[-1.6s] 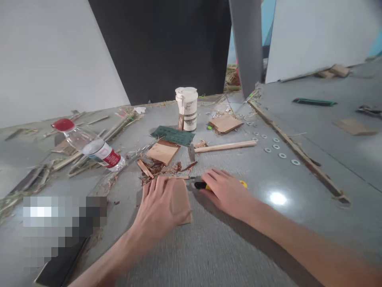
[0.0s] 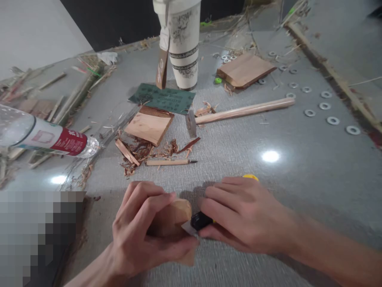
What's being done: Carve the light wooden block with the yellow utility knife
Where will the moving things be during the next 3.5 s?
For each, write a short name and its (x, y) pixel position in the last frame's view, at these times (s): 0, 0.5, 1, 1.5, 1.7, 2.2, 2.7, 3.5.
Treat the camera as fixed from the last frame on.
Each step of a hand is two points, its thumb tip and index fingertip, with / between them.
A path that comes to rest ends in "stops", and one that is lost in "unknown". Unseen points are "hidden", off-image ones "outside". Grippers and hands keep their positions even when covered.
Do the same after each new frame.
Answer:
light wooden block: (169, 227) (165, 234) (167, 285) (164, 284) (166, 277) (170, 276) (154, 267) (146, 213)
yellow and black utility knife: (213, 214) (208, 219) (240, 173) (217, 250) (211, 255) (210, 245) (233, 190) (227, 188)
left hand: (197, 228)/(175, 198) (194, 228)/(166, 209) outside/(173, 238) outside/(168, 232) outside/(169, 229) outside/(163, 239) outside/(152, 238) (143, 219)/(161, 199)
right hand: (197, 232)/(210, 216) (192, 230)/(204, 217) (221, 173)/(227, 173) (201, 278)/(213, 244) outside/(210, 247) (190, 279)/(209, 239) (216, 192)/(222, 188) (211, 192)/(215, 190)

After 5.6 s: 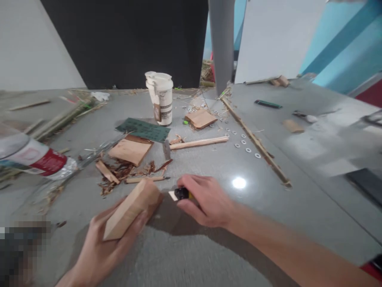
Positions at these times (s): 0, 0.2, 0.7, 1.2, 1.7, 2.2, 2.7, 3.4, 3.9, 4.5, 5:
light wooden block: (134, 209) (139, 217) (143, 223) (147, 226) (146, 225) (143, 218) (149, 225) (147, 223) (142, 230) (139, 246) (140, 263)
yellow and black utility knife: (189, 195) (184, 194) (179, 204) (211, 163) (183, 202) (183, 192) (190, 178) (179, 194) (180, 194) (198, 230) (192, 229)
left hand: (145, 212)/(144, 213) (146, 216)/(151, 213) (146, 221)/(158, 204) (147, 229)/(157, 203) (146, 223)/(156, 198) (146, 223)/(156, 200) (153, 223)/(162, 211) (155, 223)/(162, 211) (149, 237)/(149, 234) (144, 242)/(153, 232) (147, 258)/(160, 245)
right hand: (175, 203)/(179, 195) (176, 199)/(179, 198) (170, 214)/(176, 211) (202, 158)/(205, 164) (173, 210)/(183, 207) (176, 192)/(182, 190) (185, 182)/(186, 180) (171, 206)/(176, 194) (174, 196)/(180, 188) (190, 256)/(193, 222) (184, 262)/(185, 224)

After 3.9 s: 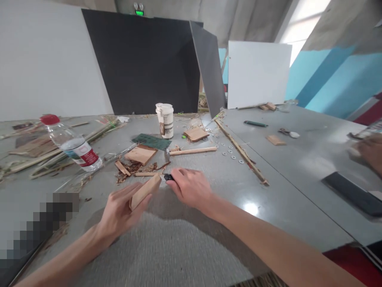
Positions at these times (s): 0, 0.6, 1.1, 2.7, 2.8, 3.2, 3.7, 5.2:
light wooden block: (145, 192) (143, 198) (143, 204) (145, 213) (145, 205) (148, 205) (146, 211) (139, 208)
yellow and black utility knife: (173, 179) (179, 189) (176, 191) (190, 158) (187, 166) (174, 185) (196, 156) (175, 180)
left hand: (149, 196)/(149, 197) (146, 198)/(152, 190) (147, 204)/(155, 195) (140, 212)/(136, 210) (140, 200)/(135, 200) (145, 197)/(137, 194) (153, 214)/(147, 225) (148, 219)/(150, 218)
right hand: (168, 176)/(174, 176) (171, 195)/(178, 191) (168, 200)/(174, 194) (187, 159)/(188, 166) (182, 167)/(183, 173) (169, 189)/(173, 190) (190, 158)/(190, 164) (173, 178)/(177, 174)

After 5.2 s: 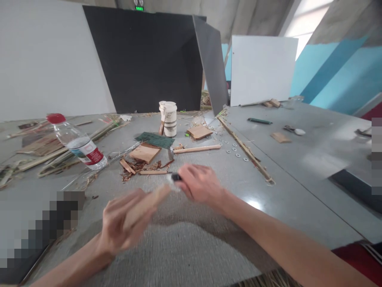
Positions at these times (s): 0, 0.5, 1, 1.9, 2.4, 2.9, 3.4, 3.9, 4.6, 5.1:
light wooden block: (147, 206) (149, 189) (152, 193) (151, 189) (152, 195) (172, 266) (151, 203) (176, 261) (149, 209) (153, 216)
yellow and black utility knife: (181, 178) (183, 176) (178, 182) (182, 178) (179, 183) (198, 151) (184, 191) (191, 156) (182, 192) (181, 199)
left hand: (157, 217)/(158, 215) (152, 190)/(147, 200) (156, 192)/(152, 200) (156, 190)/(146, 201) (158, 197)/(146, 210) (165, 253)/(179, 233) (156, 205)/(149, 217) (166, 270)/(181, 267) (146, 189)/(152, 185) (155, 200)/(157, 193)
right hand: (180, 175)/(182, 172) (179, 178)/(183, 180) (172, 186)/(177, 186) (177, 183)/(181, 184) (175, 187)/(179, 187) (194, 154)/(195, 161) (179, 197)/(183, 194) (191, 161)/(192, 164) (175, 199)/(181, 194) (174, 210)/(181, 202)

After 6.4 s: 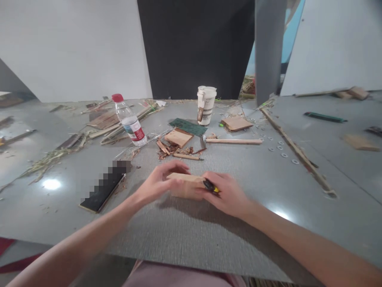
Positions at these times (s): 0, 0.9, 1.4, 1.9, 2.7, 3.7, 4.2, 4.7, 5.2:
light wooden block: (186, 186) (184, 191) (183, 187) (177, 193) (176, 184) (174, 190) (178, 193) (180, 196) (184, 214)
yellow and black utility knife: (213, 187) (205, 195) (207, 185) (237, 149) (201, 190) (202, 189) (199, 195) (205, 183) (261, 124)
left hand: (185, 178)/(188, 171) (179, 159)/(178, 177) (174, 155)/(176, 173) (169, 154)/(172, 178) (170, 152)/(171, 168) (169, 154)/(173, 173) (170, 158)/(177, 175) (179, 157)/(181, 181) (182, 168)/(179, 190)
right hand: (196, 190)/(208, 191) (190, 199)/(202, 194) (197, 194)/(206, 185) (224, 153)/(228, 159) (193, 195)/(198, 190) (195, 195)/(201, 191) (191, 204)/(199, 195) (195, 192)/(205, 180) (245, 128)/(247, 137)

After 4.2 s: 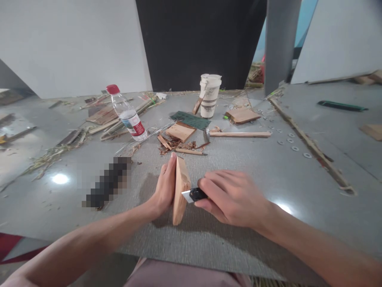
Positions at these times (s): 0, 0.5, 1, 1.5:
light wooden block: (181, 191) (183, 194) (188, 214) (178, 189)
yellow and black utility knife: (204, 195) (211, 181) (276, 114) (209, 191)
left hand: (172, 154)/(180, 172) (181, 153)/(183, 179) (185, 164)/(182, 187) (171, 151)/(176, 174)
right hand: (196, 205)/(204, 194) (200, 192)/(210, 178) (257, 119)/(258, 130) (201, 198)/(209, 193)

